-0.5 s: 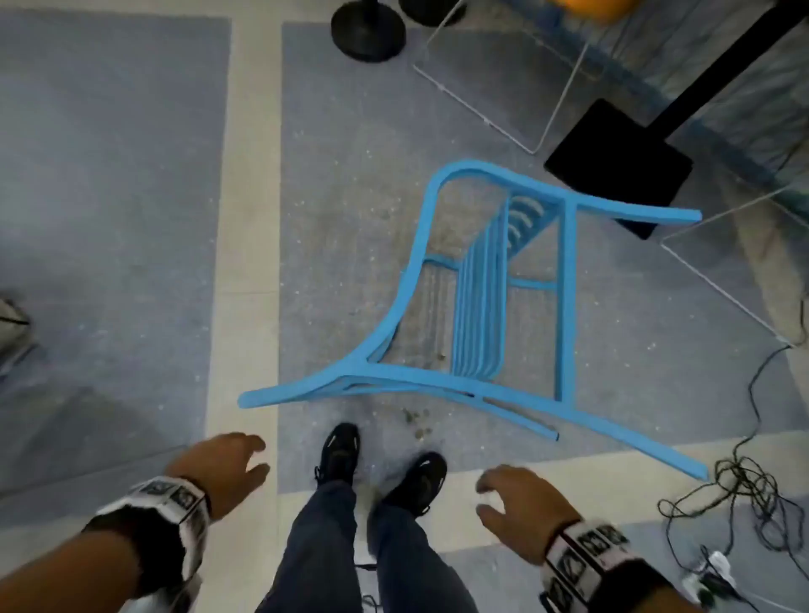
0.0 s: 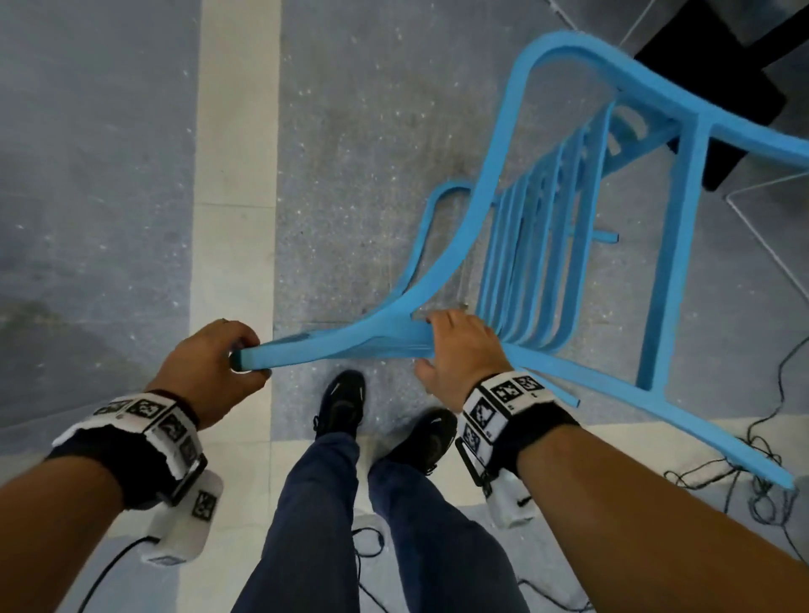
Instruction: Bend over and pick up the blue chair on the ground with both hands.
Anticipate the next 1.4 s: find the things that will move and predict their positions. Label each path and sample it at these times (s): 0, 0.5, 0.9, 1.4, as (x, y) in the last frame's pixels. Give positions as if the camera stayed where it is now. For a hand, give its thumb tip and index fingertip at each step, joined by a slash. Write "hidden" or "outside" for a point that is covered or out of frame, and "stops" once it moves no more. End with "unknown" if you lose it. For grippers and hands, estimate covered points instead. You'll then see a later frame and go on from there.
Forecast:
blue slatted chair: (537, 259) (521, 240) (656, 174) outside
left hand: (262, 380)/(256, 355) (279, 363)/(270, 352) (376, 290)/(354, 292) unknown
right hand: (419, 361)/(431, 323) (405, 331)/(421, 319) (525, 260)/(555, 261) outside

